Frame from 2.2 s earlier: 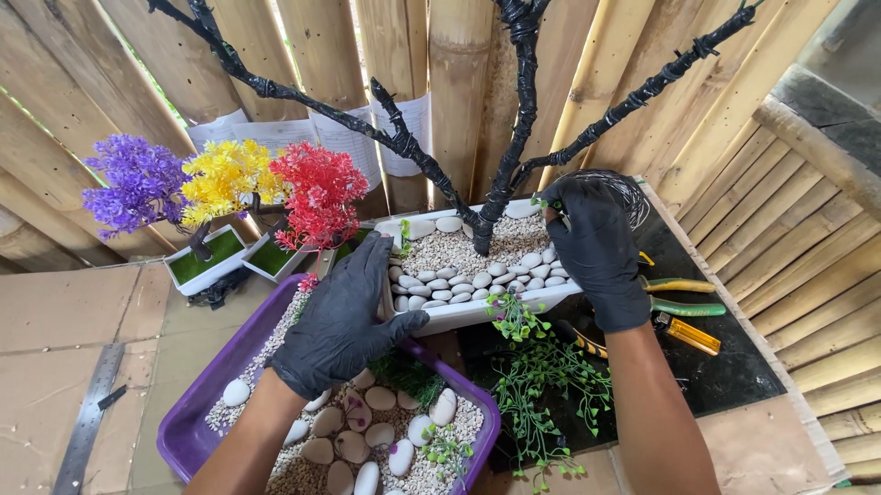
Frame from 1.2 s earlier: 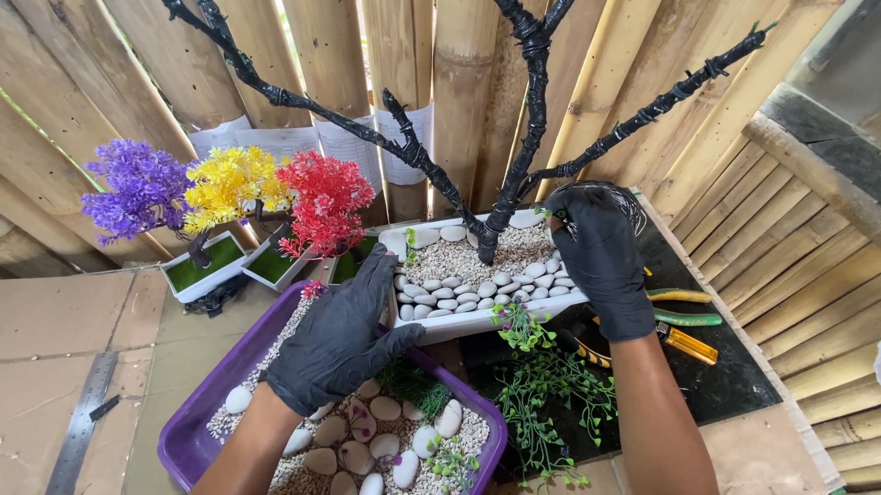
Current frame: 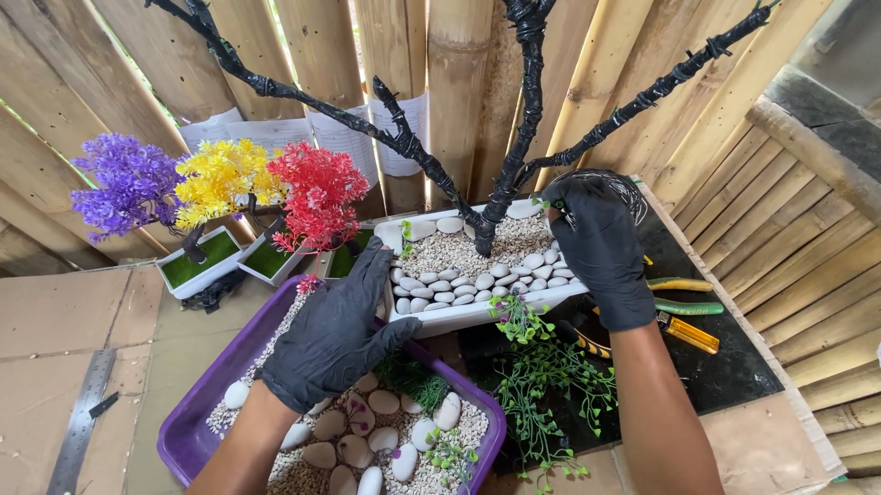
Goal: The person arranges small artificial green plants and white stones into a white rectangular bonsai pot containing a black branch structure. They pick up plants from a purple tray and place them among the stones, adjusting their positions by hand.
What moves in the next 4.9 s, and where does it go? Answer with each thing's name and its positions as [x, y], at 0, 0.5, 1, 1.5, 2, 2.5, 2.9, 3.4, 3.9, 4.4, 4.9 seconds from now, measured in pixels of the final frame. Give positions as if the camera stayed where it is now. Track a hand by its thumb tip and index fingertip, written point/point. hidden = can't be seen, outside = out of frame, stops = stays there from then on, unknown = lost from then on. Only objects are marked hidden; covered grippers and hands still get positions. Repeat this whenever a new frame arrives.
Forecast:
right hand: [549, 198]/[550, 198] [545, 204]/[550, 194] [543, 207]/[547, 193] [531, 211]/[555, 184] [537, 209]/[550, 190] [530, 207]/[549, 187] [528, 207]/[550, 197] [539, 208]/[546, 197] [538, 211]/[547, 197] [532, 210]/[554, 185] [529, 221]/[550, 207]

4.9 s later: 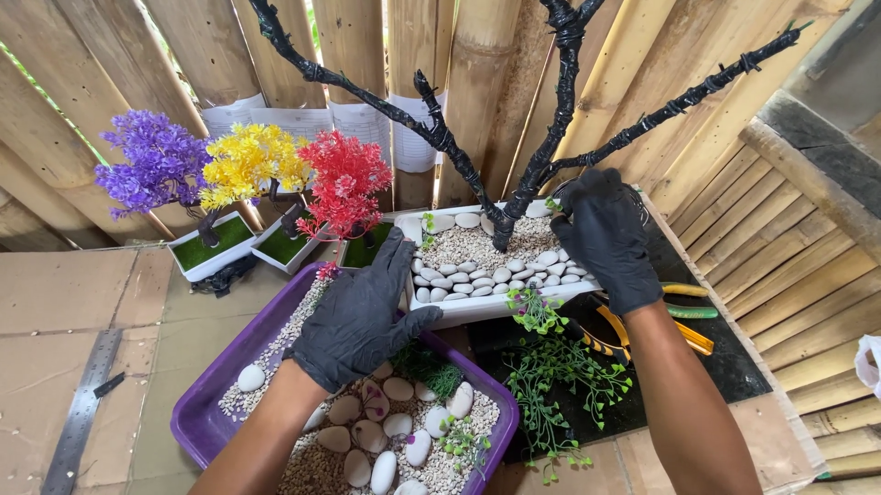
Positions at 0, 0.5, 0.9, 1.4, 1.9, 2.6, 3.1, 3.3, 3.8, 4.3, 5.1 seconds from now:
green plant sprig with purple buds: [464, 441] [464, 441] [464, 441] [464, 441] [451, 444] [463, 384] [484, 384] [470, 435] [469, 447] [467, 459] [470, 462]
small green plant sprig: hidden hidden hidden hidden hidden hidden [469, 377] [447, 349] [412, 277] [408, 260] [427, 250]
left hand: [430, 327]/[413, 232] [437, 328]/[413, 228] [439, 324]/[413, 228] [430, 308]/[407, 261] [389, 329]/[370, 329] [446, 408]/[420, 393] [441, 382]/[455, 375] [431, 355]/[419, 360] [407, 285]/[388, 299] [394, 271]/[392, 279] [417, 254]/[410, 258]
right hand: [546, 222]/[567, 209] [552, 215]/[571, 198] [557, 221]/[576, 201] [488, 424]/[493, 412] [474, 430]/[458, 427] [454, 402]/[444, 386] [461, 399]/[476, 361] [471, 442]/[465, 398] [500, 463]/[490, 466] [506, 456]/[471, 432] [498, 456]/[490, 454]

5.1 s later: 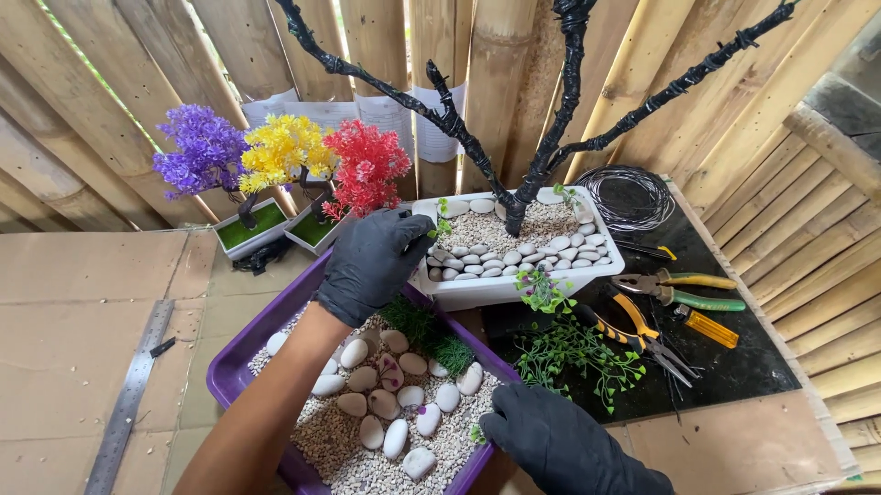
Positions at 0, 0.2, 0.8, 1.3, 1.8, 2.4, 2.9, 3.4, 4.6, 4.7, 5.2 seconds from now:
small green plant sprig: [439, 230] [441, 232] [443, 235] [446, 237] [444, 236] [447, 237] [449, 238] stops
left hand: [429, 233]/[423, 238] [430, 235]/[419, 243] [438, 233]/[424, 245] [435, 240]/[438, 235] [439, 239]/[441, 237] [440, 243]/[446, 232] [441, 242]/[446, 236] [447, 239]/[448, 236] [446, 246]/[441, 243] stops

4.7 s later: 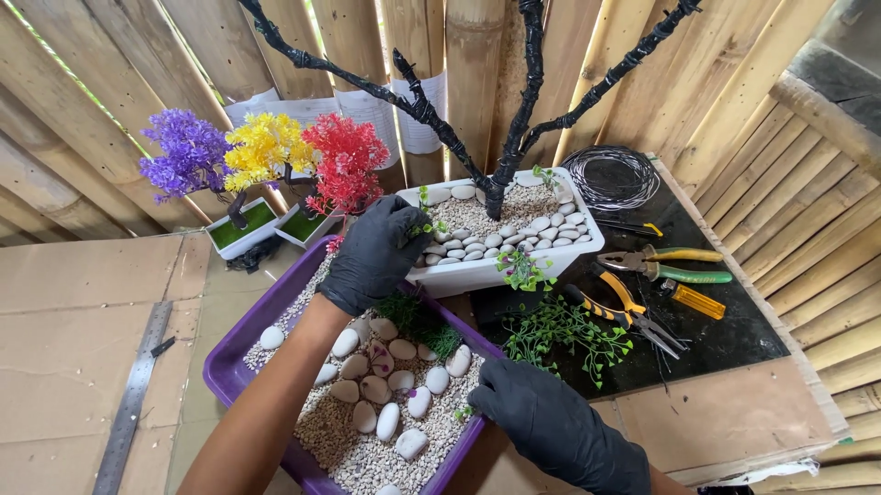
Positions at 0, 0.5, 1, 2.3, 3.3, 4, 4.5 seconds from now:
green plant sprig with purple buds: [464, 411] [468, 417] [475, 422] hidden [566, 190] [559, 203] [562, 203]
left hand: [427, 234]/[424, 227] [430, 235]/[424, 231] [420, 234]/[422, 207] [477, 269]/[478, 273] [403, 240]/[401, 214] [401, 258]/[400, 214] [404, 269]/[405, 232]
right hand: [482, 404]/[482, 403] [491, 410]/[480, 409] [500, 406]/[479, 414] [503, 292]/[495, 227] [571, 191]/[571, 188] [567, 207]/[566, 188] [572, 208]/[570, 183]

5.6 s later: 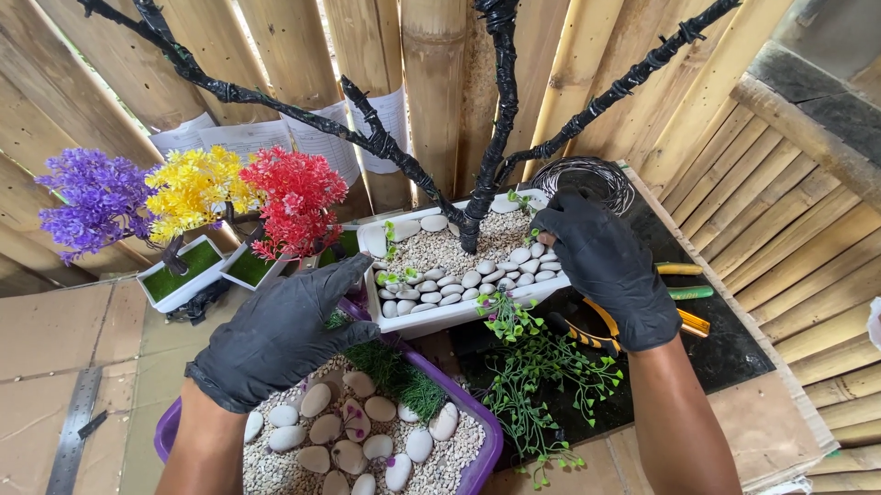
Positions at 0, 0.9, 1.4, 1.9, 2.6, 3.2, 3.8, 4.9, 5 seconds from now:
left hand: [373, 332]/[374, 271] [374, 329]/[365, 300] [372, 328]/[373, 277] [375, 329]/[375, 271] [374, 324]/[376, 271] [375, 325]/[375, 275] [385, 326]/[375, 261] stops
right hand: [557, 237]/[541, 227] [544, 236]/[550, 216] [549, 237]/[549, 213] [557, 233]/[544, 212] [545, 238]/[547, 224] [567, 227]/[562, 203] [537, 241]/[555, 197] [534, 235]/[561, 188] [538, 231]/[561, 184]

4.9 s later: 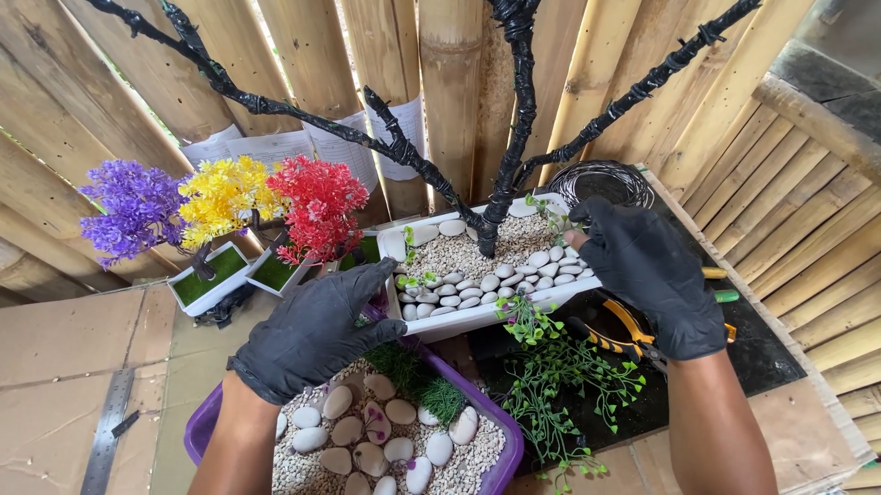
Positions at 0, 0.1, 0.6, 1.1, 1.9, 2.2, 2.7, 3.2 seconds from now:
left hand: [405, 330]/[395, 266] [404, 328]/[394, 264] [405, 331]/[394, 264] [402, 330]/[393, 260] [396, 330]/[390, 272] [379, 341]/[381, 267] [379, 460]/[369, 382] [354, 463]/[349, 451]
right hand: [552, 241]/[579, 194] [556, 236]/[579, 190] [573, 245]/[572, 219] [566, 233]/[572, 242] [588, 233]/[593, 230] [603, 262]/[606, 264] [634, 288]/[632, 271] [650, 352]/[636, 317]

